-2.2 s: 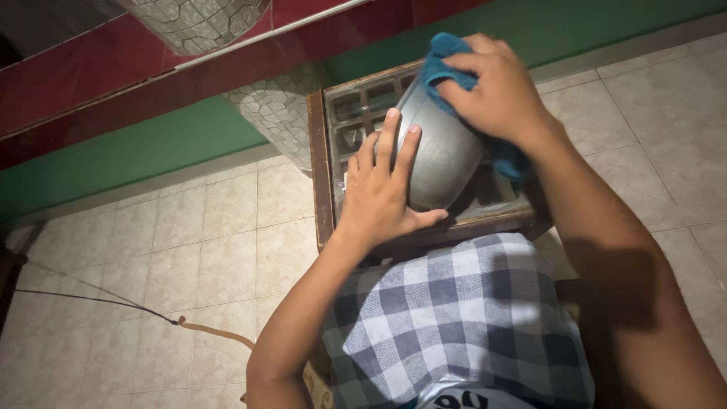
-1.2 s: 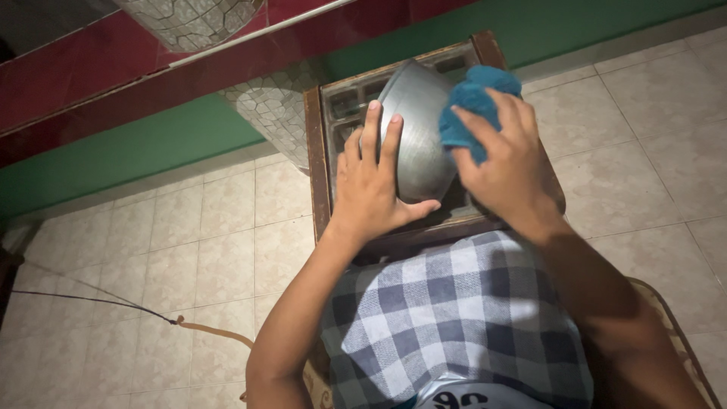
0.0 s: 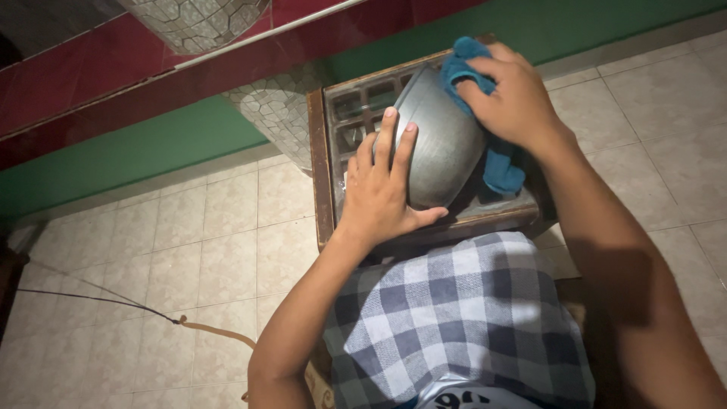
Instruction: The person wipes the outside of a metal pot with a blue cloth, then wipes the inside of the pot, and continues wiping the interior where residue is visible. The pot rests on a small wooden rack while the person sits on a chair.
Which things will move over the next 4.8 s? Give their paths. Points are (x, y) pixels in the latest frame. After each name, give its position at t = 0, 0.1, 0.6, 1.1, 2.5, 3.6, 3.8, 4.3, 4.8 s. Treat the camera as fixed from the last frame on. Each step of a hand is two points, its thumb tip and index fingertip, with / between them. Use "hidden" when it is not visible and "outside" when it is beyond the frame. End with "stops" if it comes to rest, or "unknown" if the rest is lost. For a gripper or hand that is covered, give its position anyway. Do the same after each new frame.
metal pot: (436, 139) (437, 138) (433, 139) (434, 134) (429, 122) (426, 125) (423, 127) (428, 130) (430, 131)
blue cloth: (479, 100) (487, 111) (492, 137) (476, 126) (467, 123) (476, 117) (466, 124) (446, 89) (476, 103)
left hand: (439, 213)/(410, 124) (440, 214)/(409, 124) (439, 213)/(410, 123) (440, 209)/(408, 119) (442, 183)/(404, 106) (438, 200)/(398, 106) (434, 200)/(396, 108) (435, 204)/(402, 108) (433, 207)/(405, 109)
right hand: (461, 85)/(458, 66) (469, 92)/(467, 74) (482, 139)/(488, 111) (446, 168)/(446, 135) (435, 177)/(425, 143) (456, 161)/(454, 127) (439, 173)/(434, 143) (433, 124)/(431, 101) (461, 126)/(459, 104)

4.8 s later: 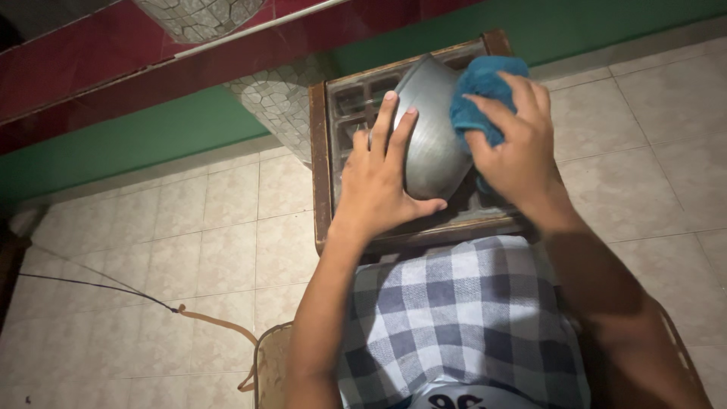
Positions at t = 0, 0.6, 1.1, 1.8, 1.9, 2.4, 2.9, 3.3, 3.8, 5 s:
metal pot: (436, 130) (433, 131) (425, 139) (423, 141) (422, 142) (426, 129) (433, 126) (435, 127) (429, 121) (424, 123)
blue cloth: (485, 102) (437, 84) (467, 94) (471, 90) (473, 90) (466, 78) (447, 87) (446, 65) (477, 86) (478, 90)
left hand: (437, 207)/(412, 107) (431, 207)/(392, 113) (425, 217)/(388, 132) (432, 219)/(383, 157) (434, 223)/(385, 158) (447, 186)/(388, 132) (444, 182)/(386, 110) (450, 185)/(387, 112) (447, 183)/(384, 107) (447, 183)/(380, 105)
right hand: (469, 125)/(468, 102) (417, 133)/(413, 100) (439, 74)/(443, 64) (453, 84)/(453, 65) (453, 85)/(454, 65) (452, 89)/(454, 65) (416, 147)/(411, 117) (434, 90)/(438, 68) (464, 111)/(466, 85) (469, 117)/(467, 94)

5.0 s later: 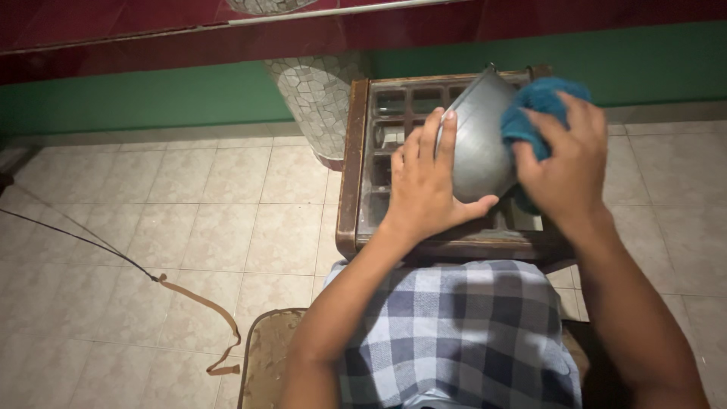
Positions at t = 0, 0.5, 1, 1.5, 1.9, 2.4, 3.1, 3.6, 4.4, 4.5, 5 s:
blue cloth: (538, 116) (499, 88) (533, 104) (538, 121) (508, 106) (518, 89) (545, 143) (512, 116) (509, 89) stops
left hand: (491, 199)/(448, 112) (495, 197)/(446, 114) (492, 200)/(450, 115) (488, 200)/(444, 115) (489, 198)/(442, 116) (491, 203)/(449, 121) (489, 207)/(449, 126) (489, 205)/(430, 138) (503, 213)/(443, 163) (502, 213)/(443, 165) (505, 209)/(453, 156)
right hand: (524, 140)/(527, 118) (474, 126)/(472, 103) (520, 82)/(521, 74) (534, 136)/(538, 114) (480, 156)/(478, 128) (510, 98)/(509, 80) (544, 135)/(549, 121) (486, 157)/(486, 131) (495, 113)/(495, 96) (496, 114)/(495, 97) (495, 123)/(494, 100)

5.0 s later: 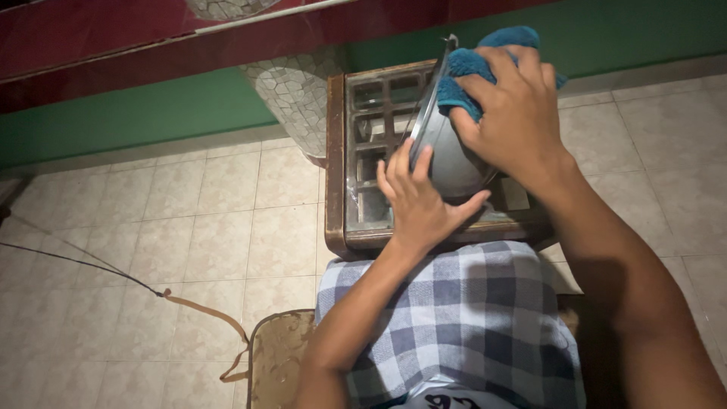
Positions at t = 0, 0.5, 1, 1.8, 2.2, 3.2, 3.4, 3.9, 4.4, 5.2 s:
metal pot: (458, 130) (468, 119) (465, 117) (455, 118) (462, 120) (459, 118) (460, 121) (474, 123) (472, 138) (473, 162)
blue cloth: (477, 73) (478, 75) (506, 86) (484, 88) (481, 62) (500, 106) (484, 88) (496, 78) (534, 110) (502, 145)
left hand: (485, 196)/(426, 147) (488, 177)/(429, 95) (485, 178)/(424, 99) (471, 182)/(414, 107) (478, 181)/(418, 109) (470, 179)/(415, 107) (475, 189)/(420, 115) (478, 182)/(430, 96) (486, 190)/(463, 141) (472, 229)/(485, 212)
right hand: (465, 110)/(462, 87) (460, 113)/(461, 89) (497, 76)/(498, 61) (460, 135)/(460, 111) (472, 70)/(474, 54) (460, 166)/(457, 136) (454, 143)/(453, 113) (478, 110)/(476, 86) (516, 145)/(518, 120) (481, 141)/(475, 117)

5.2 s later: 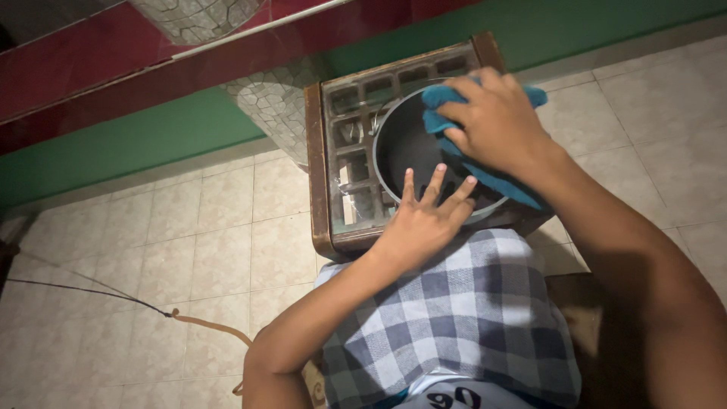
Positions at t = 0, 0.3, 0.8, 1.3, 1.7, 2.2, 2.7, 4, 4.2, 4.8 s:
metal pot: (443, 153) (443, 156) (446, 151) (459, 155) stops
blue cloth: (468, 134) (472, 126) (484, 179) (482, 177) (475, 177) (450, 146) (475, 138) (460, 170) (458, 174) (460, 180)
left hand: (451, 220)/(461, 202) (450, 223)/(471, 195) (440, 196)/(431, 171) (444, 170)/(429, 143) (433, 145)/(427, 136) (405, 93)/(415, 79) (428, 115)/(453, 117) (438, 213)/(446, 142) (437, 212)/(442, 143) (435, 211)/(435, 157)
right hand: (447, 133)/(438, 109) (449, 110)/(443, 88) (446, 147)/(436, 112) (514, 201)/(527, 150) (484, 175)/(499, 130) (460, 151)/(481, 156) (509, 77)/(488, 77) (466, 198)/(449, 138) (467, 201)/(454, 147) (467, 171)/(461, 143)

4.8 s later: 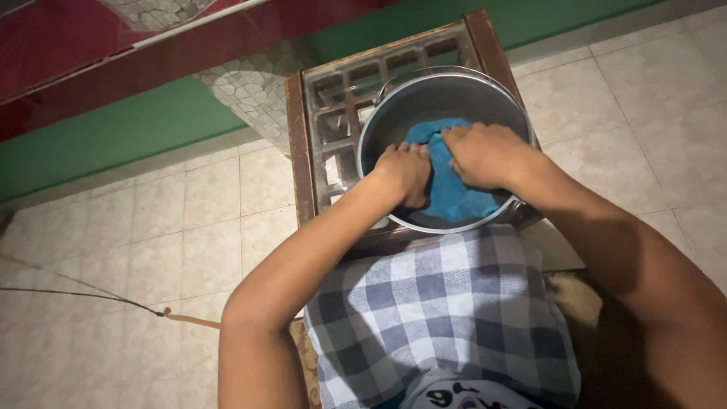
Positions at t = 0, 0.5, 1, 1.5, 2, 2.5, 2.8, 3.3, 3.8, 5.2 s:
blue cloth: (448, 170) (448, 189) (448, 169) (452, 169) (443, 173) (443, 173) (451, 153) (473, 160) (440, 185) (451, 180)
left hand: (423, 204)/(421, 147) (422, 200)/(449, 155) (404, 147)/(418, 120) (389, 138)/(397, 86) (405, 138)/(399, 85) (389, 139)/(395, 86) (388, 136)/(394, 88) (389, 136)/(388, 89) (398, 124)/(388, 87) (402, 121)/(391, 88)
right hand: (455, 162)/(448, 132) (451, 153)/(449, 141) (445, 197)/(434, 148) (450, 193)/(432, 132) (445, 188)/(439, 171) (459, 187)/(414, 181) (443, 161)/(416, 159) (481, 172)/(477, 161) (449, 209)/(411, 183) (460, 202)/(424, 169)

